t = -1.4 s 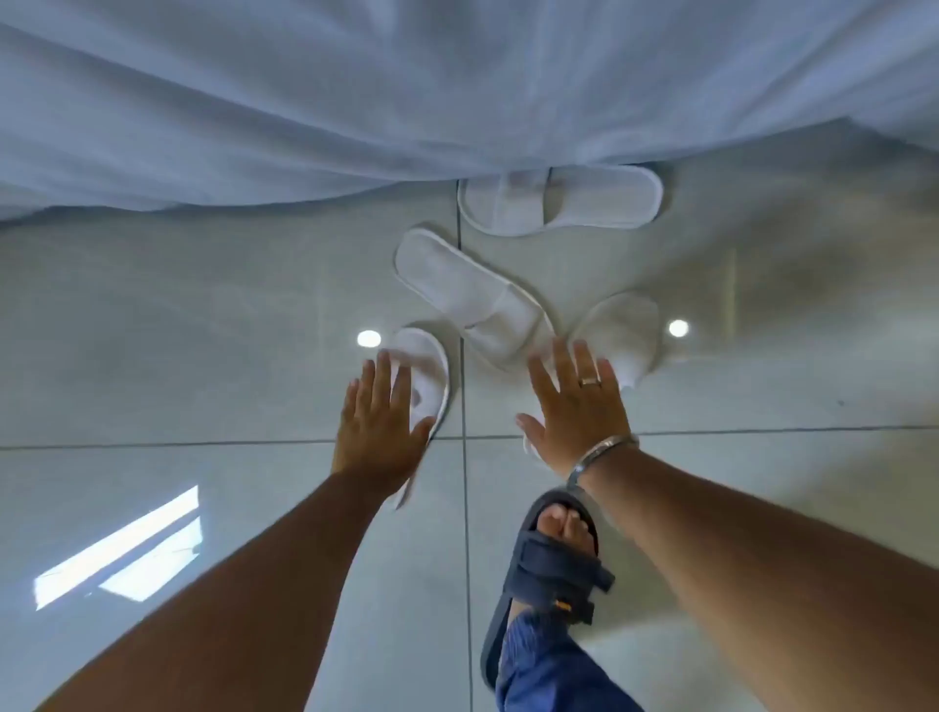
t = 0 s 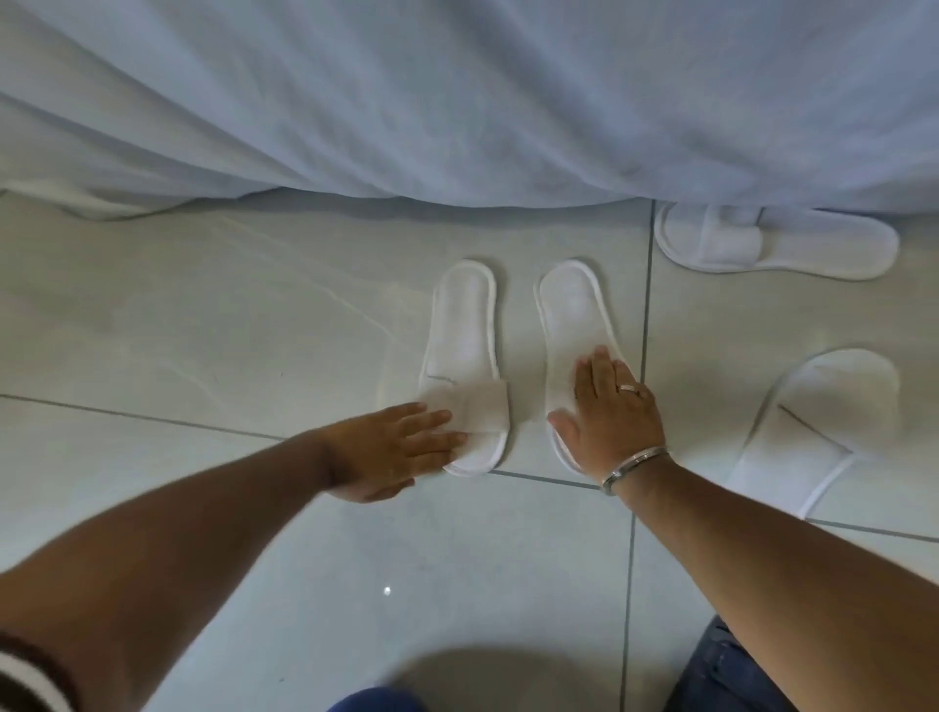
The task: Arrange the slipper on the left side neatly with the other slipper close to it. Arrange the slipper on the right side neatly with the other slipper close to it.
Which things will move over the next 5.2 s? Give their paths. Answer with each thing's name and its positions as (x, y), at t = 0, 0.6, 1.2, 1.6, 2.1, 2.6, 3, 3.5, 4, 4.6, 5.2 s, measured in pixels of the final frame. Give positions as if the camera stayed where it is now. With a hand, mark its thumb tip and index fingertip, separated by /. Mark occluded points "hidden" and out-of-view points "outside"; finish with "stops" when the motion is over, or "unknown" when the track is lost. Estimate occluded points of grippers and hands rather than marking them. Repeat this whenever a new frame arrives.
white slipper: (464, 367) (443, 384) (341, 360) (338, 357) (339, 357) (335, 341) (335, 341) (335, 341) (335, 341) hidden hidden
white slipper: (581, 363) (550, 371) (414, 353) (405, 350) (401, 361) stops
white slipper: (810, 437) (810, 437) (810, 437) (810, 437) (810, 437) (810, 437) (810, 437) (767, 453) (718, 402) (801, 375) (812, 381)
white slipper: (775, 241) (775, 241) (775, 241) (775, 241) (775, 241) (775, 241) (775, 241) (775, 241) (882, 278) outside outside
left hand: (408, 477)/(449, 451) (447, 458)/(435, 365) (312, 443)/(316, 355) (305, 440)/(310, 354) (306, 438)/(309, 352) (306, 446)/(306, 353) (560, 393)/(540, 311) (768, 471)/(792, 421) (742, 429)/(740, 375) (842, 413)/(846, 349) (851, 415)/(868, 354)
right hand: (558, 421)/(592, 376) (531, 468)/(542, 380) (393, 443)/(400, 358) (386, 441)/(388, 356) (388, 454)/(383, 368) (403, 445)/(398, 355) (877, 491)/(861, 386) (876, 298)/(890, 247) outside (901, 513)/(903, 453) (926, 581)/(896, 516)

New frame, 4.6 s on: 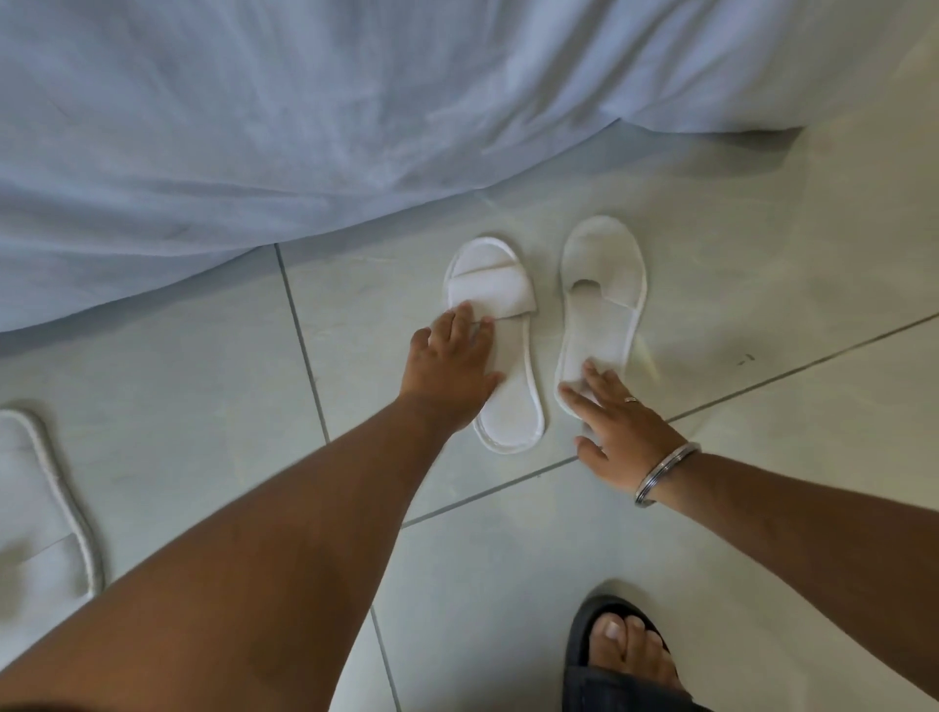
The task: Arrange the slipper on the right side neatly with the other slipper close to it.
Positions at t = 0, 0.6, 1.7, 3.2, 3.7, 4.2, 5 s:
white slipper: (496, 344) (508, 345) (504, 383) (663, 305) (661, 311) (670, 314) (659, 314)
white slipper: (602, 314) (588, 337) (546, 313) (593, 326) (597, 344) stops
left hand: (502, 372)/(485, 314) (508, 370)/(501, 312) (497, 315)/(505, 291) (636, 391)/(598, 306) (636, 410)/(598, 323) (635, 409)/(597, 322) (630, 405)/(594, 321)
right hand: (580, 435)/(563, 382) (615, 484)/(578, 440) (600, 426)/(583, 383) (691, 375)/(686, 330) (681, 385)/(682, 340) (688, 394)/(685, 346) (683, 395)/(677, 348)

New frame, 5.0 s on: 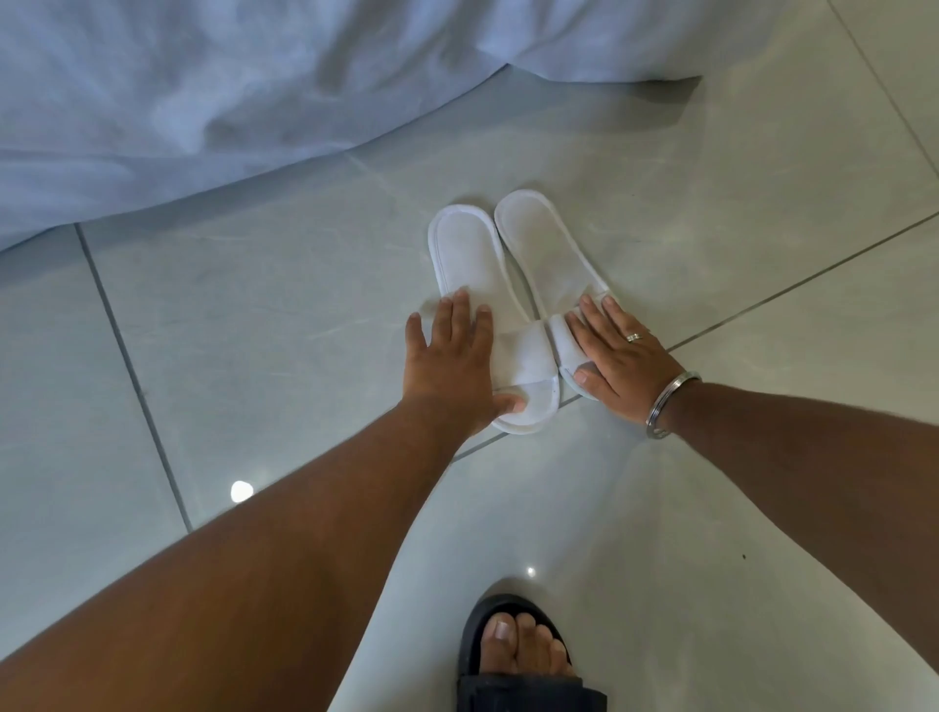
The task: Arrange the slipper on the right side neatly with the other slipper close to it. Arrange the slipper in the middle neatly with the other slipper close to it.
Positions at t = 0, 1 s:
left hand: (521, 391)/(482, 300) outside
right hand: (578, 373)/(573, 323) outside

